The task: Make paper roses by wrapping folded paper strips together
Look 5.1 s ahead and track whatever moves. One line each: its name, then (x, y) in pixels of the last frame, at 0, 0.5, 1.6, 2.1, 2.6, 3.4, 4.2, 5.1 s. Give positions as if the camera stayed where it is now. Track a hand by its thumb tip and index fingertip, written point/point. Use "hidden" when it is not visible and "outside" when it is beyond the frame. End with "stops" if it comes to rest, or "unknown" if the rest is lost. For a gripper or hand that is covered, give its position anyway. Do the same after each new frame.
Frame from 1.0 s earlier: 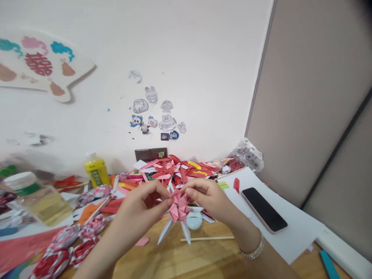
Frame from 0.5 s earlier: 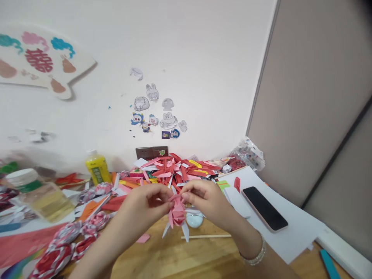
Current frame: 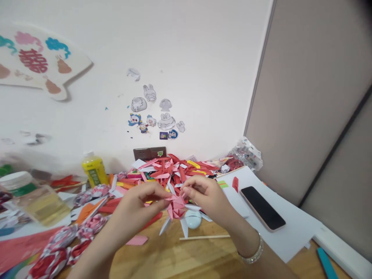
pink and white folded paper flower: (177, 207) (182, 201) (183, 208) (181, 213) (179, 204) (178, 208) (179, 215) (179, 219)
left hand: (169, 199)/(170, 202) (172, 217)/(181, 199) (178, 203)/(182, 199) (176, 200)/(178, 200) (177, 193)/(174, 192) (175, 197)/(173, 194) (181, 202)/(176, 204) (174, 206)/(173, 213)
right hand: (184, 190)/(182, 193) (188, 184)/(185, 186) (180, 195)/(177, 192) (177, 195)/(169, 200) (182, 191)/(178, 191) (182, 194)/(181, 194) (180, 199)/(183, 202) (180, 207)/(179, 206)

